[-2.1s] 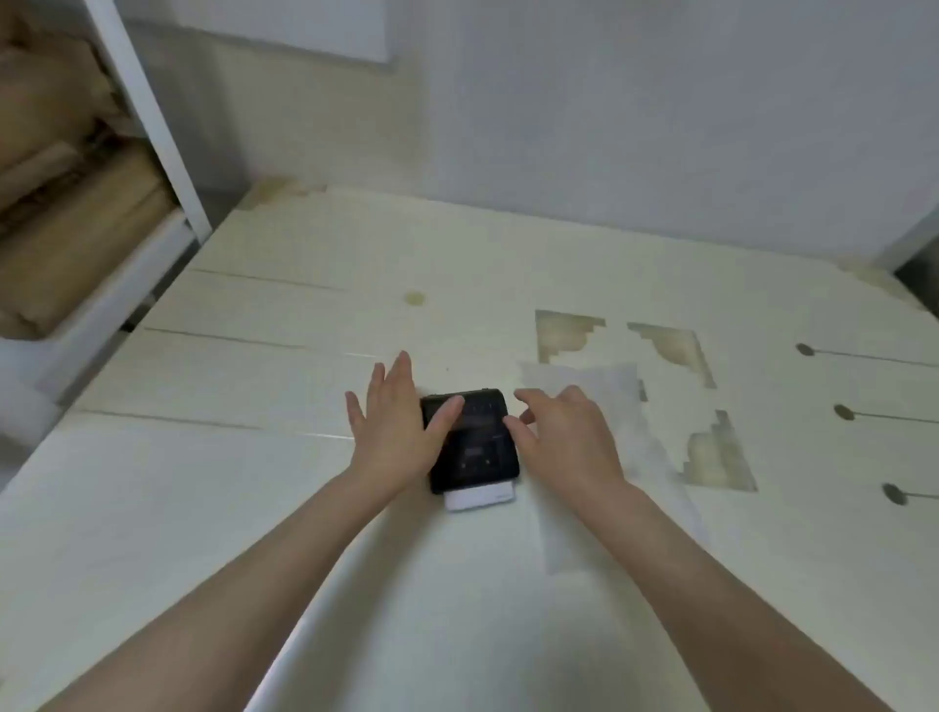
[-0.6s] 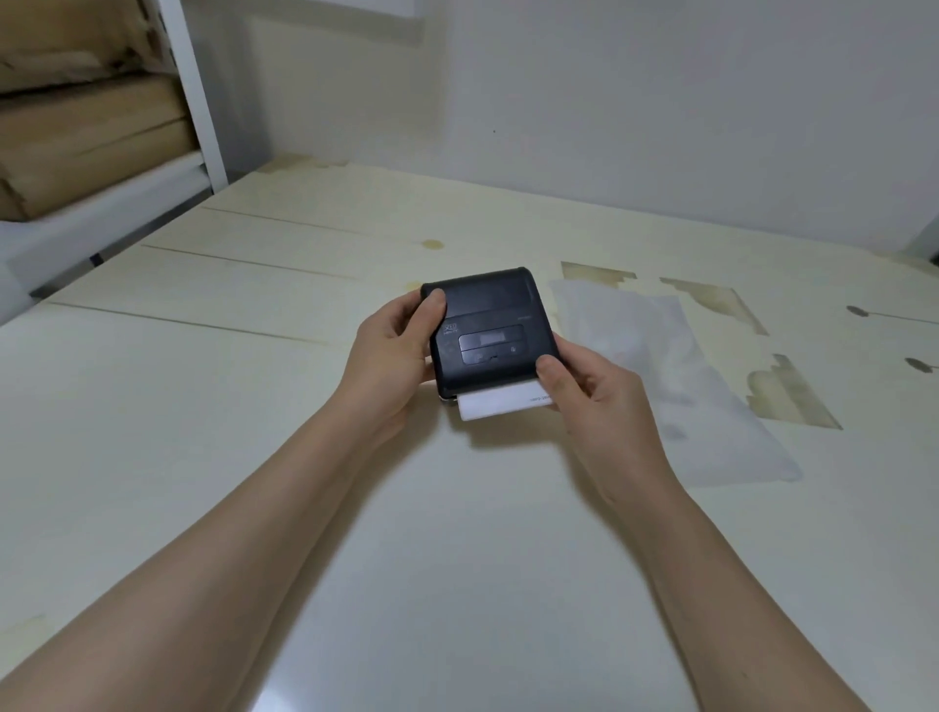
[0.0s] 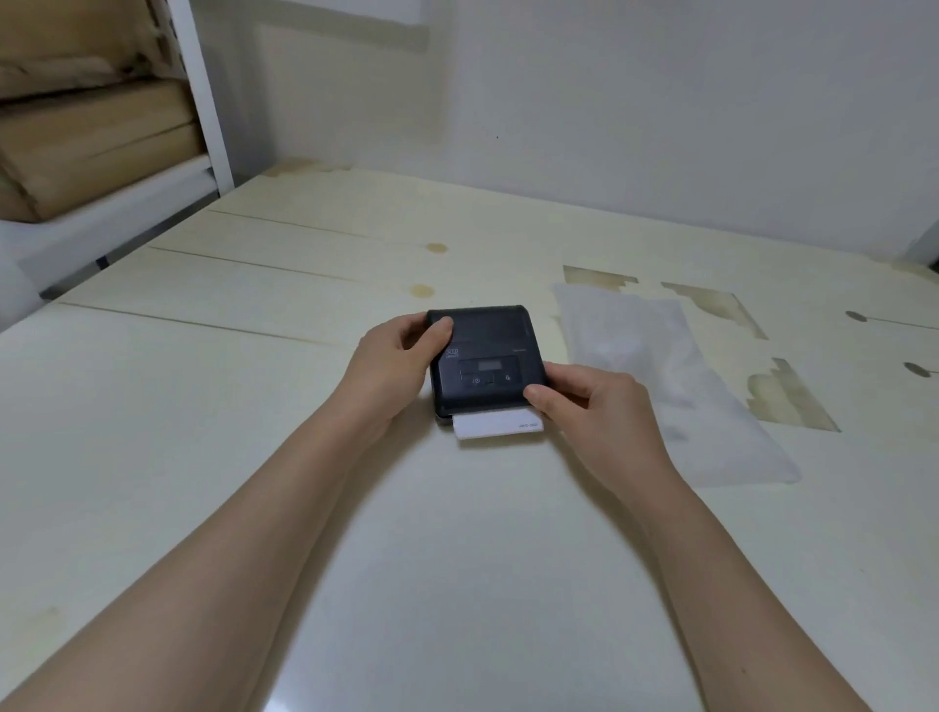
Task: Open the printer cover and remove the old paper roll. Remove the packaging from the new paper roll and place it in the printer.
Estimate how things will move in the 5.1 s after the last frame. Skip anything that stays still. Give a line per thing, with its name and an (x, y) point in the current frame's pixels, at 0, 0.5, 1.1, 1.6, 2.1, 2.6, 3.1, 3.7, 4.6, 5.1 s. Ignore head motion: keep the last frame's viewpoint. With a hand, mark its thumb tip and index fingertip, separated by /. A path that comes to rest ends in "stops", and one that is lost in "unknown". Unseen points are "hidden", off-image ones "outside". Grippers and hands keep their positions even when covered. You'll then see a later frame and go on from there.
black portable printer: (486, 360) (489, 363) (493, 350) (495, 332) (495, 333) (505, 327) (494, 338) stops
old white paper scrap: (497, 424) (505, 400) (505, 400) (505, 400) (503, 377) (663, 370) (851, 444) hidden hidden (869, 461)
translucent white packaging bag: (671, 382) (671, 382) (671, 382) (671, 382) (671, 382) (671, 382) (642, 372) (648, 353) (673, 360) (647, 393)
left hand: (446, 318)/(461, 321) (473, 420)/(471, 310) (473, 334)/(438, 271) (451, 281)/(459, 278) (441, 310)/(437, 259) (534, 340)/(525, 284) (730, 476)/(725, 452) (746, 441)/(737, 413) (620, 397)/(612, 395) (670, 335)/(577, 299)
right hand: (537, 387)/(523, 365) (539, 385)/(533, 360) (569, 341)/(566, 320) (561, 333)/(561, 278) (477, 427)/(512, 328) (675, 385)/(643, 346) (813, 452)/(825, 431) (764, 439)/(752, 432) (856, 442)/(840, 432) (782, 384)/(797, 365)

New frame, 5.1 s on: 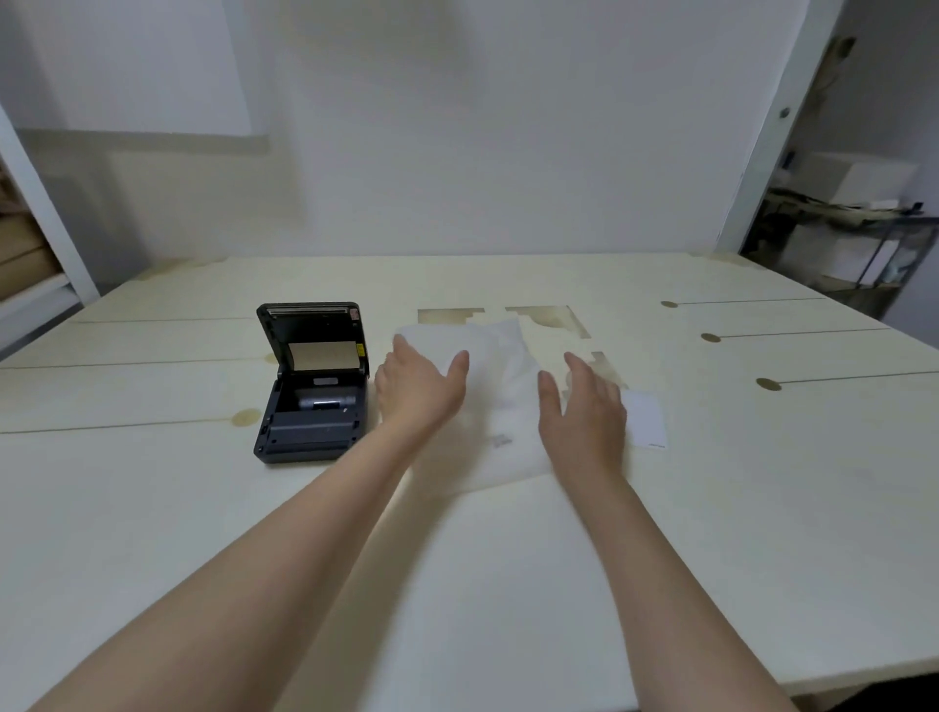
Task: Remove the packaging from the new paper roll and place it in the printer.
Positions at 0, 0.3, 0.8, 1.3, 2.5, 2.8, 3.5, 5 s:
translucent white packaging bag: (481, 404) (485, 397) (498, 388) (508, 375) (509, 381) (508, 380) (507, 373) (416, 355)
new white paper roll: hidden hidden hidden hidden (515, 432) (510, 434) (497, 449) (477, 404)
left hand: (460, 351)/(390, 337) (435, 338)/(445, 351) (477, 332)/(436, 270) (502, 366)/(496, 384) (485, 417)/(505, 416) (496, 450)/(485, 407) (466, 466)/(474, 406) (460, 412)/(459, 376)
right hand: (549, 371)/(568, 353) (535, 383)/(570, 353) (556, 392)/(574, 355) (515, 398)/(531, 367) (561, 413)/(534, 402) (543, 418)/(528, 394) (484, 463)/(475, 432) (522, 369)/(510, 369)

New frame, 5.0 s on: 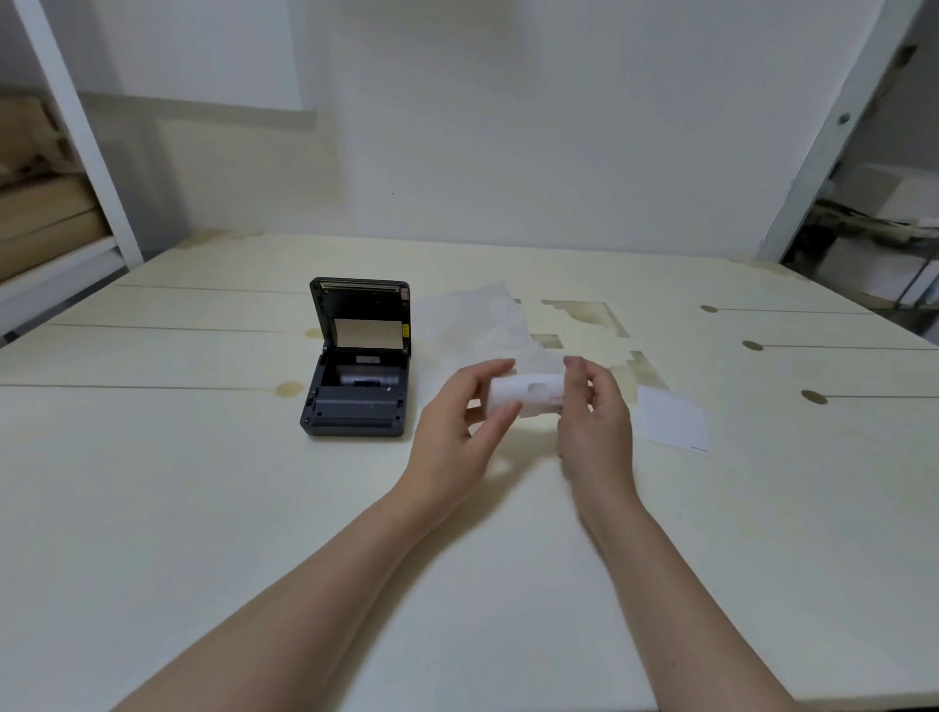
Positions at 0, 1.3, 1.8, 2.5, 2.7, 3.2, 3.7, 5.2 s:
new white paper roll: (527, 392) (460, 379) (457, 370) (355, 347) (337, 360) (347, 365) (352, 371) (356, 395)
clear wrapper with white label: (540, 389) (530, 368) (522, 396) stops
left hand: (511, 399)/(512, 363) (447, 381)/(445, 358) (449, 373)/(446, 353) (356, 351)/(350, 325) (340, 374)/(333, 343) (345, 367)/(350, 356) (357, 432)/(353, 349) (348, 406)/(357, 384)
right hand: (576, 360)/(561, 360) (561, 346)/(553, 350) (527, 381)/(554, 370) (391, 368)/(377, 334) (380, 375)/(367, 347) (389, 368)/(377, 369) (392, 374)/(381, 382) (385, 431)/(376, 438)

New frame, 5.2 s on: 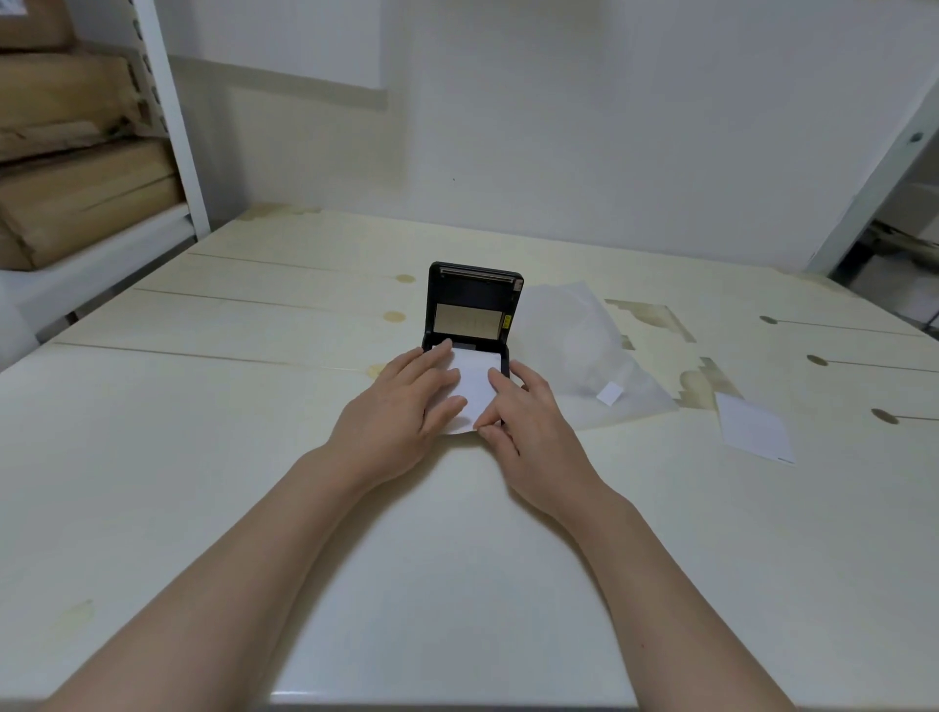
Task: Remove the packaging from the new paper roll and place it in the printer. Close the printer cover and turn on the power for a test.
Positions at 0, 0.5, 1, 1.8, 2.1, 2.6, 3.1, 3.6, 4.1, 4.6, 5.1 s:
black portable printer: (469, 348) (469, 348) (469, 348) (462, 351) (460, 357) (461, 365) (462, 364) (476, 378) (469, 333) (462, 356) (470, 365)
new white paper roll: (472, 385) (469, 389) (467, 385) (466, 385) (470, 407) (470, 417) (470, 417) hidden hidden hidden hidden
left hand: (463, 395)/(458, 372) (442, 383)/(451, 350) (440, 376)/(449, 354) (450, 389)/(410, 340) (460, 398)/(416, 302) (458, 408)/(452, 353) (437, 374)/(453, 347) (432, 389)/(426, 340) (423, 337)/(448, 346) (425, 330)/(427, 319) (428, 316)/(433, 334)
right hand: (490, 421)/(480, 427) (522, 324)/(544, 292) (514, 354)/(521, 310) (501, 295)/(472, 309) (494, 326)/(484, 315) (483, 353)/(486, 324) (502, 353)/(495, 328) (506, 324)/(513, 337) (515, 325)/(516, 337) (516, 318)/(489, 343) (535, 309)/(526, 369)

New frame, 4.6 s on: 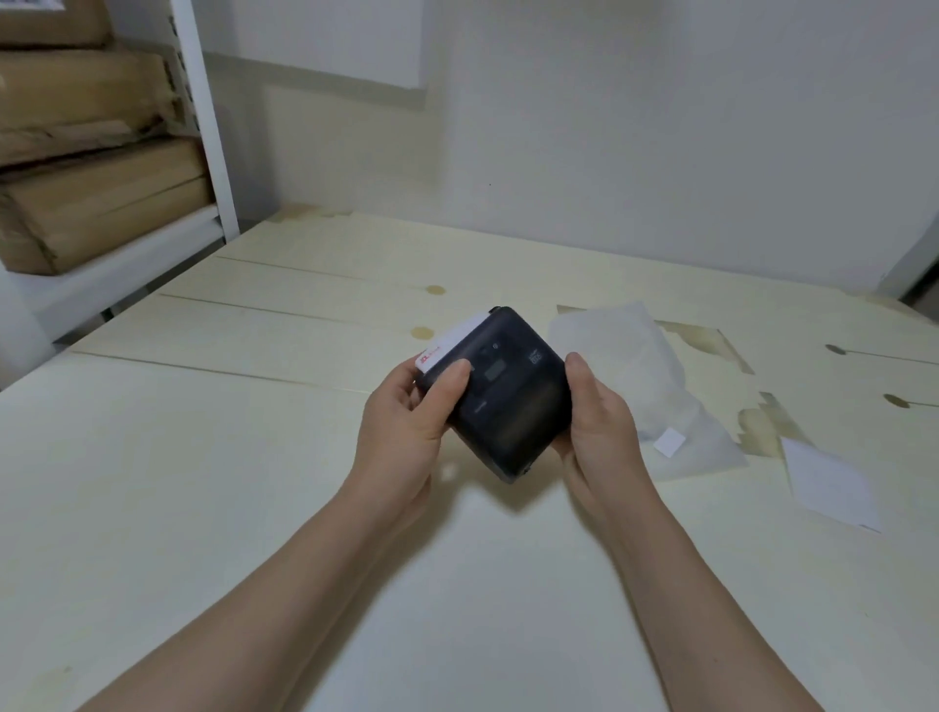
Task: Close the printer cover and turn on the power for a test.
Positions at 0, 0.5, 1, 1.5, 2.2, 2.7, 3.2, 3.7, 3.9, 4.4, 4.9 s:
black portable printer: (499, 392) (509, 409) (489, 407) (499, 398) (467, 371) (514, 375) (514, 385) (497, 373) stops
left hand: (459, 364)/(462, 348) (464, 354)/(469, 373) (435, 348)/(453, 355) (466, 360)/(456, 335) (410, 334)/(413, 331) (453, 343)/(423, 321) (500, 406)/(473, 350) (480, 394)/(454, 344) (480, 394)/(454, 344) (480, 390)/(453, 338) (481, 387)/(452, 335)
right hand: (563, 352)/(528, 376) (588, 348)/(571, 411) (535, 359)/(506, 395) (560, 353)/(510, 380) (528, 345)/(508, 354) (590, 340)/(550, 353) (569, 352)/(539, 353) (557, 351)/(514, 356) (552, 354)/(513, 356) (546, 361)/(512, 352) (543, 359)/(508, 348)

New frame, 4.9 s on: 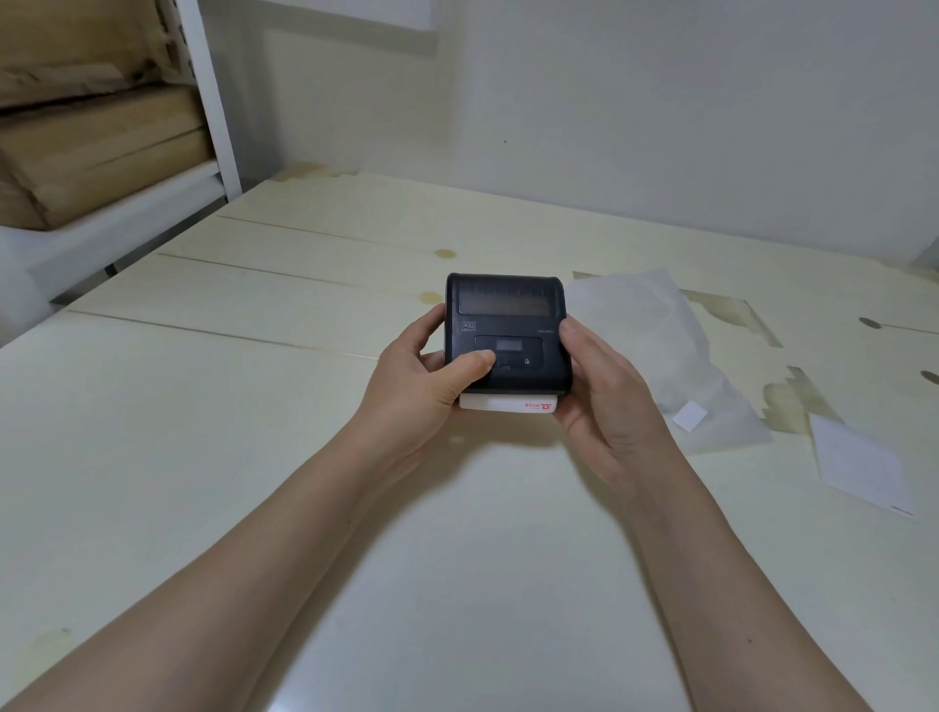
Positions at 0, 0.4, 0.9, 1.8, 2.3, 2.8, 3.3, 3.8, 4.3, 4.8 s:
black portable printer: (506, 333) (507, 334) (507, 335) (513, 331) (514, 331) (513, 330) (508, 318) (477, 320) (478, 334) (474, 341)
left hand: (492, 354)/(462, 298) (489, 354)/(463, 300) (490, 354)/(465, 298) (484, 347)/(483, 298) (484, 345)/(475, 297) (483, 344)/(474, 300) (473, 328)/(452, 288) (454, 330)/(439, 291) (452, 329)/(448, 302) (453, 336)/(433, 289)
right hand: (559, 325)/(522, 312) (559, 326)/(522, 313) (555, 329)/(522, 313) (535, 360)/(532, 309) (534, 360)/(529, 308) (532, 352)/(525, 312) (604, 294)/(532, 300) (604, 309)/(568, 325) (586, 332)/(561, 343) (629, 346)/(606, 352)

